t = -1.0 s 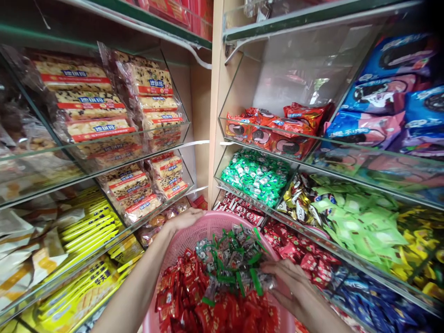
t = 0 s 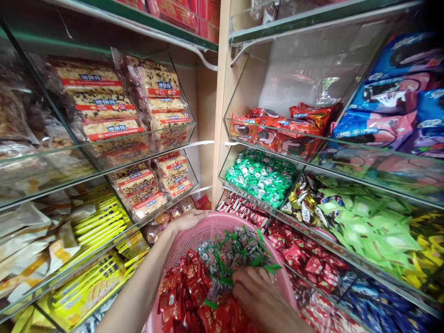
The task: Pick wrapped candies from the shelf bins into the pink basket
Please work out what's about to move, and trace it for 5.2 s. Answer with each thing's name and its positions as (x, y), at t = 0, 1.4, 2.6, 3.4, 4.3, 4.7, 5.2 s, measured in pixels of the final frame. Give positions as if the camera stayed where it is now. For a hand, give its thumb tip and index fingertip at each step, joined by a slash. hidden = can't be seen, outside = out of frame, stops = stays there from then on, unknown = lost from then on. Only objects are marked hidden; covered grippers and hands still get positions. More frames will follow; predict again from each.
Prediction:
pink plastic basket: (222, 282) (221, 282) (224, 272) (226, 280) (228, 279) (227, 281) (225, 274)
green wrapped candy: hidden hidden hidden hidden (264, 171) (211, 232) hidden
right hand: (241, 294)/(236, 297) (266, 263)/(260, 253) (282, 286)/(279, 266) (251, 168)/(257, 164) (263, 170)/(267, 166) (217, 231)/(217, 229) (218, 207)/(218, 205)

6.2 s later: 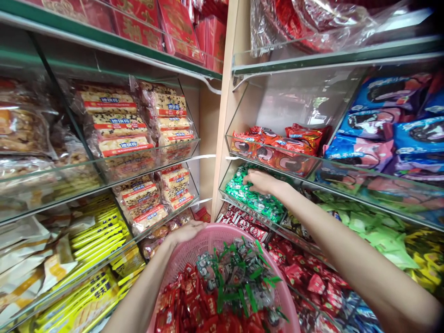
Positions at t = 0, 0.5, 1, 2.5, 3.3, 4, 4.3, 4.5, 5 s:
green wrapped candy: hidden (238, 193) (206, 254) hidden hidden hidden hidden hidden hidden
green wrapped candy: hidden hidden hidden hidden (255, 181) (204, 252) hidden hidden hidden
right hand: (251, 189)/(244, 185) (243, 197)/(237, 192) (213, 257)/(208, 254) (253, 185)/(260, 182) (254, 181)/(258, 183) (208, 253)/(214, 255) (211, 247)/(214, 247) (222, 224)/(222, 224) (245, 182)/(251, 179)

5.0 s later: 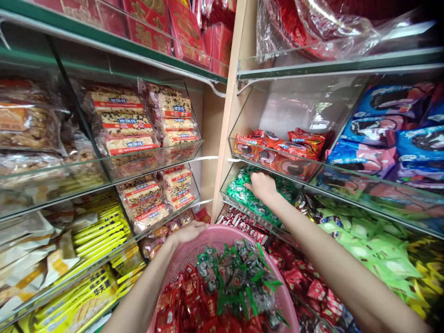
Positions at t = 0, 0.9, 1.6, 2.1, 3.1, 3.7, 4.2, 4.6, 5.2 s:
green wrapped candy: hidden (243, 187) (209, 249) hidden hidden hidden hidden hidden hidden
green wrapped candy: hidden hidden hidden hidden hidden (240, 178) (202, 255) hidden hidden
right hand: (246, 184)/(253, 181) (244, 183)/(247, 192) (211, 246)/(220, 252) (222, 220)/(222, 221) (246, 192)/(247, 190) (240, 182)/(243, 187) (205, 251)/(206, 257) (205, 255)/(206, 259) (242, 190)/(242, 187)

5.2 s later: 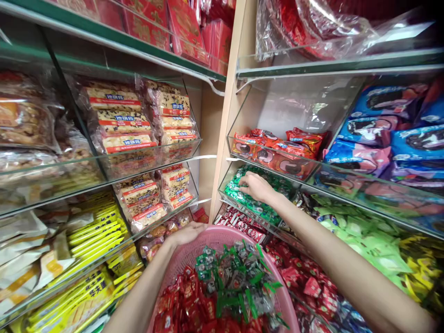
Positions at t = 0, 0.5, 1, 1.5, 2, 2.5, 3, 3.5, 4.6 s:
green wrapped candy: hidden hidden (237, 189) (229, 191) (206, 252) hidden hidden hidden hidden
right hand: (240, 189)/(240, 186) (238, 193)/(237, 187) (238, 195)/(237, 189) (231, 197)/(232, 189) (210, 258)/(208, 244) (239, 184)/(243, 182) (240, 184)/(247, 183) (242, 182)/(247, 182) (214, 235)/(215, 230)

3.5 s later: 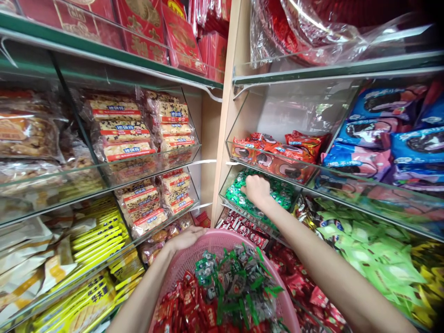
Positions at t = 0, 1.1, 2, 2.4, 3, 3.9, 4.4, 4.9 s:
green wrapped candy: hidden hidden (250, 190) (251, 184) (211, 250) hidden hidden hidden
right hand: (243, 187)/(247, 186) (214, 240)/(216, 236) (251, 193)/(253, 196) (252, 184)/(253, 188) (215, 243)/(220, 250) (247, 195)/(248, 194) (243, 195)/(248, 195) (245, 184)/(246, 187)

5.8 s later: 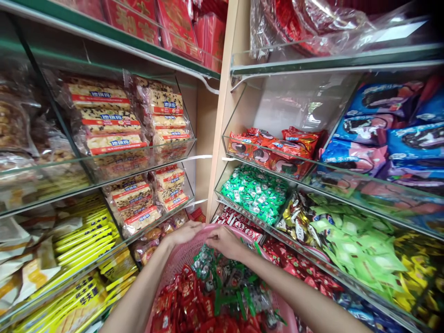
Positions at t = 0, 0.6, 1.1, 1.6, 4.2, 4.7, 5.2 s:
left hand: (207, 224)/(204, 235) (208, 226)/(208, 235) (208, 226)/(207, 236) (208, 226)/(205, 236) (218, 228)/(219, 231) (220, 231)/(219, 237) (219, 233)/(216, 240)
right hand: (208, 241)/(212, 249) (238, 190)/(236, 188) (239, 192)/(238, 194) (241, 184)/(242, 187) unknown

